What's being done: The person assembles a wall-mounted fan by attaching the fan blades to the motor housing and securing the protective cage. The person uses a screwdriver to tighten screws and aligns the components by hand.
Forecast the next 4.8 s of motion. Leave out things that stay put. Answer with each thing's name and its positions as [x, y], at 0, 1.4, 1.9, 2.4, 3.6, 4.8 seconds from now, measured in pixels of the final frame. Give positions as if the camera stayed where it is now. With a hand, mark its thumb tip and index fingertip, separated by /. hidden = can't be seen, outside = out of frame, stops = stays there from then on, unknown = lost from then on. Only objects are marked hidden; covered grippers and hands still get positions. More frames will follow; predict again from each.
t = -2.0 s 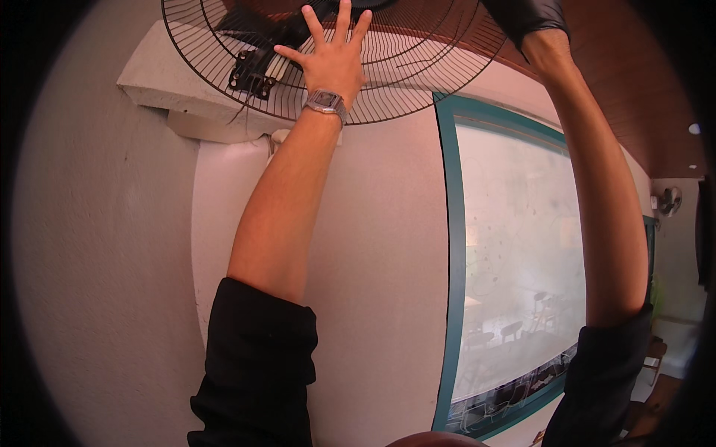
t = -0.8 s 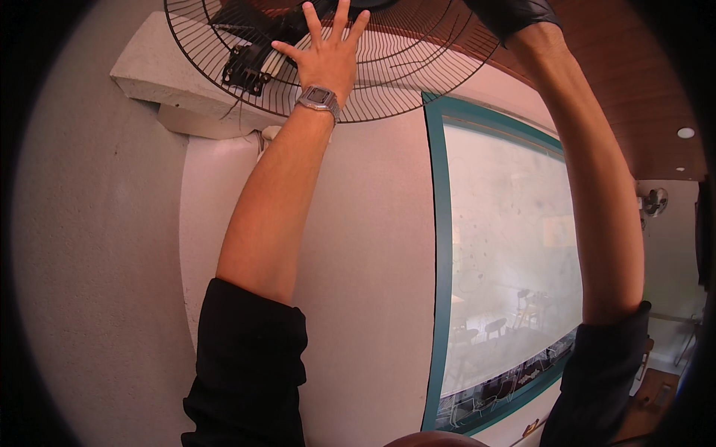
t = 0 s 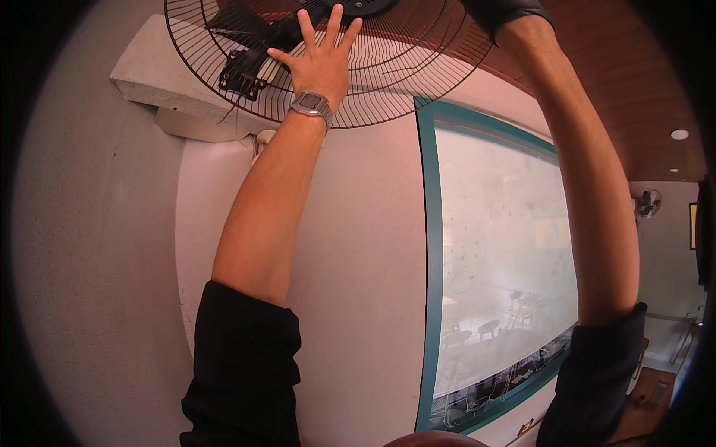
black wire fan cage: [333, 41] [338, 44] [338, 42] hidden [359, 38] [346, 42]
right hand: outside outside outside outside outside [428, 6]/outside

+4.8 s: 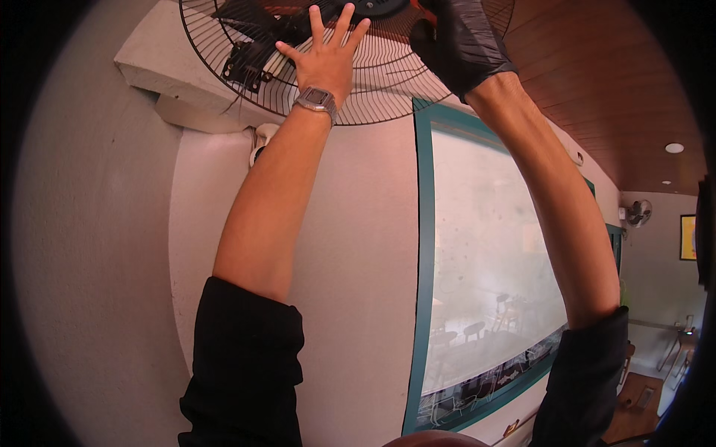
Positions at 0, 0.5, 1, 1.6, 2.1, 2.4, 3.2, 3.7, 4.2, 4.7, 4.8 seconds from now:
right hand: [428, 12]/[422, 2] [462, 1]/outside outside outside outside outside outside outside outside outside outside

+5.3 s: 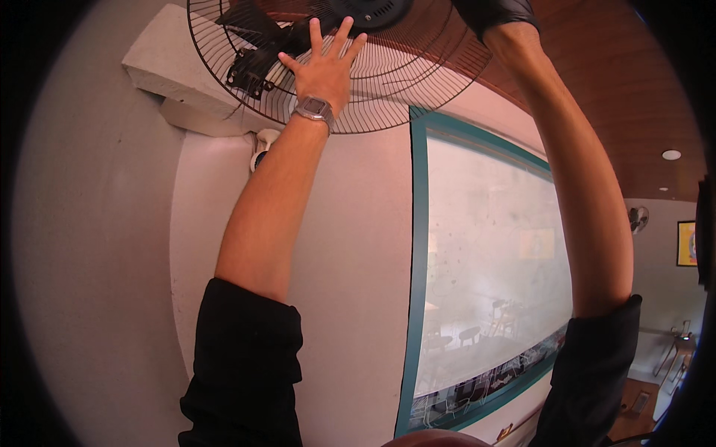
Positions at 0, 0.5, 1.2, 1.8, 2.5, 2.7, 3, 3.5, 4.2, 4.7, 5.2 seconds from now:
black wire fan cage: [343, 47] [344, 47] [341, 48] [339, 49] [333, 50] [332, 50] [330, 51] [360, 47] [344, 49] stops

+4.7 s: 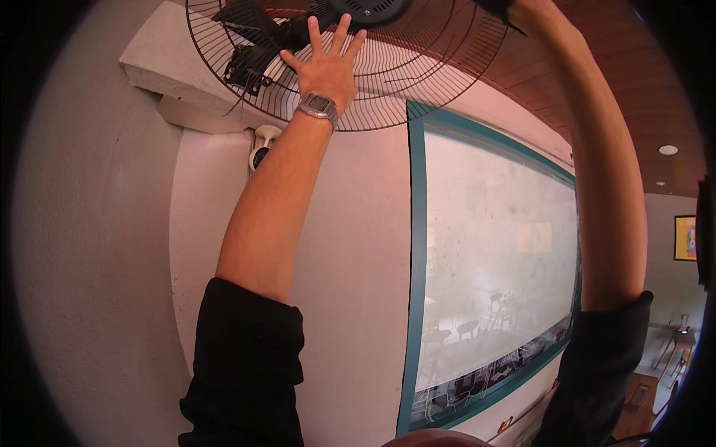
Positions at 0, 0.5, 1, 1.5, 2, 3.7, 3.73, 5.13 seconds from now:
black wire fan cage: [347, 45] [345, 44] [347, 43] [347, 48] [350, 45] [361, 50] stops
left hand: [344, 84]/[362, 33] [342, 84]/[360, 32] [347, 85]/[360, 32] [349, 84]/[356, 31] [303, 98]/[283, 85] [316, 105]/[295, 85] [315, 104]/[294, 84] [311, 103]/[289, 82]

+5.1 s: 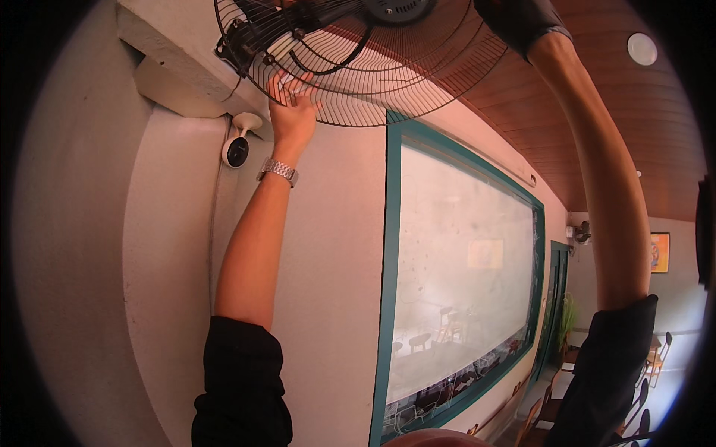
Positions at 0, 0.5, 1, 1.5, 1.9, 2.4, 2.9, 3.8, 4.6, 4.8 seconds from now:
black wire fan cage: [366, 47] [378, 43] [375, 45] [376, 45] [369, 42] [350, 44] [370, 43] stops
orange-handled screwdriver: hidden hidden hidden hidden outside outside outside outside outside [436, 1]
left hand: [305, 93]/[286, 68] [317, 92]/[298, 67] [313, 94]/[294, 68] [314, 95]/[296, 70] [308, 95]/[289, 70] [287, 99]/[271, 76] [309, 95]/[292, 71] stops
right hand: outside outside outside outside outside outside outside/[451, 2] outside outside/[470, 27] outside/[467, 0]

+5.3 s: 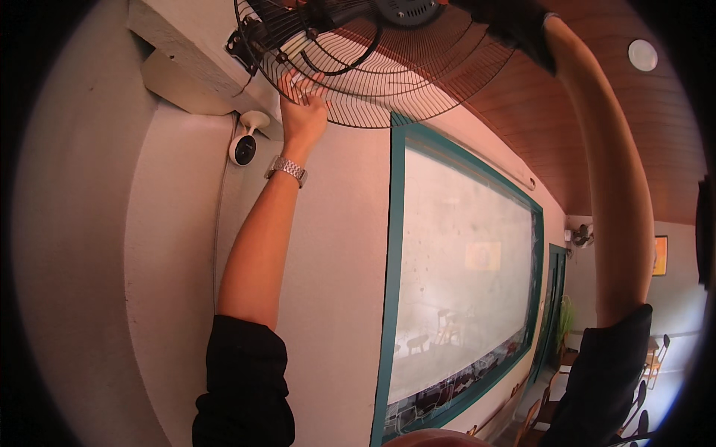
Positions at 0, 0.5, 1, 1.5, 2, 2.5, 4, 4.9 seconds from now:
orange-handled screwdriver: [444, 2] [436, 0] [429, 2] outside [436, 0] [439, 2] [438, 19] [448, 35]
right hand: [450, 0]/[471, 21] [462, 1]/outside [453, 12]/outside outside/[461, 22] [449, 7]/[453, 14] [456, 18]/[455, 20] [448, 23]/[452, 23] [471, 47]/[454, 27]

